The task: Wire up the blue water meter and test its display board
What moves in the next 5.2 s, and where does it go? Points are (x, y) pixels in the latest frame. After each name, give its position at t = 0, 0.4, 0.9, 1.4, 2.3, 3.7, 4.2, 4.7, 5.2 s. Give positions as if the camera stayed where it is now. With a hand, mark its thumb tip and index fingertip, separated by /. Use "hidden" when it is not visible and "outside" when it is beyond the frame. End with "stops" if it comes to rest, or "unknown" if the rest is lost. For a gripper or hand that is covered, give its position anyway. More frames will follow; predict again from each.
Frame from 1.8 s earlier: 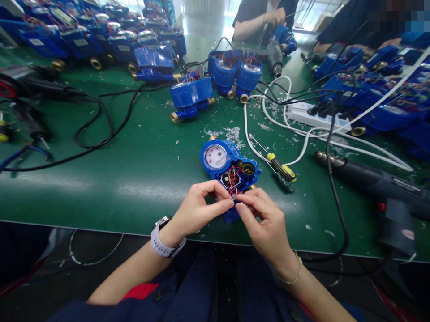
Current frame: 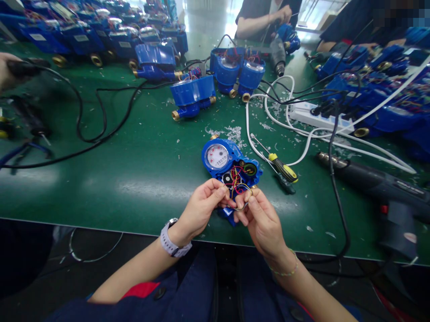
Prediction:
left hand: (231, 188)/(225, 193) (231, 187)/(224, 194) (236, 210)/(232, 197) (233, 205)/(231, 186) (230, 194)/(222, 167) (232, 206)/(231, 203) (229, 208)/(229, 205) (220, 191)/(218, 194) (227, 212)/(227, 195)
right hand: (250, 194)/(245, 203) (247, 195)/(243, 204) (236, 205)/(234, 205) (235, 206)/(233, 208) (234, 207)/(229, 200) (242, 205)/(234, 206) (244, 205)/(232, 202) (243, 210)/(248, 214) (235, 209)/(237, 210)

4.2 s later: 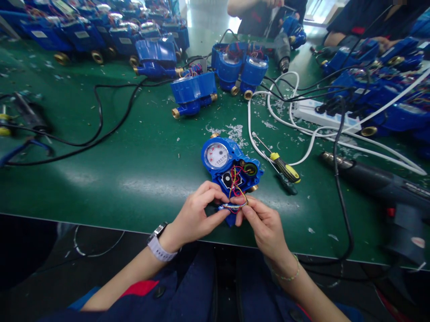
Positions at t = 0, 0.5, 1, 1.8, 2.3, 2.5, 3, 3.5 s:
left hand: (228, 208)/(228, 205) (220, 191)/(218, 193) (227, 212)/(226, 195) (226, 211)/(228, 200) stops
right hand: (243, 205)/(231, 202) (243, 211)/(248, 215) (234, 209)/(236, 211) (239, 198)/(236, 203) (239, 209)/(237, 197) (238, 207)/(237, 204) (239, 203)/(236, 201) (235, 199)/(237, 202)

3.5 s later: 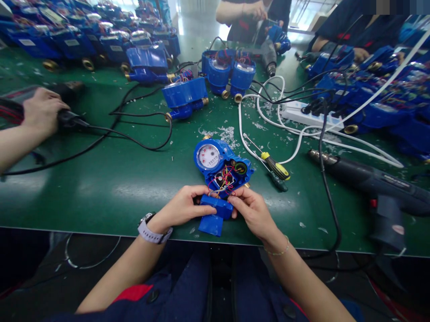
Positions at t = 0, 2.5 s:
right hand: (227, 198)/(230, 200) (387, 216)/(388, 209)

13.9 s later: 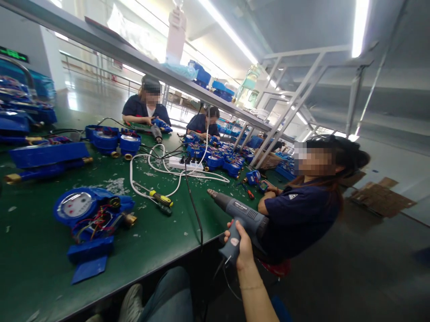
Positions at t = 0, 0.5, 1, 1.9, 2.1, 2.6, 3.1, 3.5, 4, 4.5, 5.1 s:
blue water meter with colored wires: (94, 215) (94, 215) (94, 215) (91, 213) (89, 214) (86, 213) (86, 213) (86, 212) (86, 212) (85, 211) (88, 210)
dark gray heat gun: (242, 216) (230, 199) (217, 193) stops
right hand: (235, 221)/(233, 223) (227, 204)/(227, 207) (210, 206)/(215, 198) (79, 243)/(77, 234) (80, 240)/(78, 241) (79, 241)/(80, 237) (88, 235)/(85, 243) (87, 237)/(81, 241) (90, 237)/(88, 237) (85, 227)/(87, 235) (85, 228)/(88, 239)

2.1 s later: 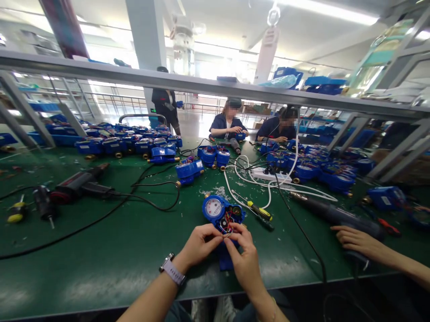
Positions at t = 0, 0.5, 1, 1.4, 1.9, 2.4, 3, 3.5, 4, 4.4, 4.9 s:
left hand: (223, 237)/(223, 241) (222, 235)/(221, 240) (224, 235)/(221, 242) (223, 234)/(220, 239) (224, 239)/(222, 241) (223, 237)/(227, 234) (228, 236)/(226, 238) (226, 231)/(224, 232) (223, 232)/(221, 236) stops
right hand: (226, 238)/(223, 238) (226, 239)/(224, 235) (229, 235)/(227, 241) (229, 237)/(225, 238) (232, 238)/(230, 237) (232, 230)/(228, 235) (229, 230)/(229, 238) (225, 232)/(222, 236) (224, 237)/(218, 240) stops

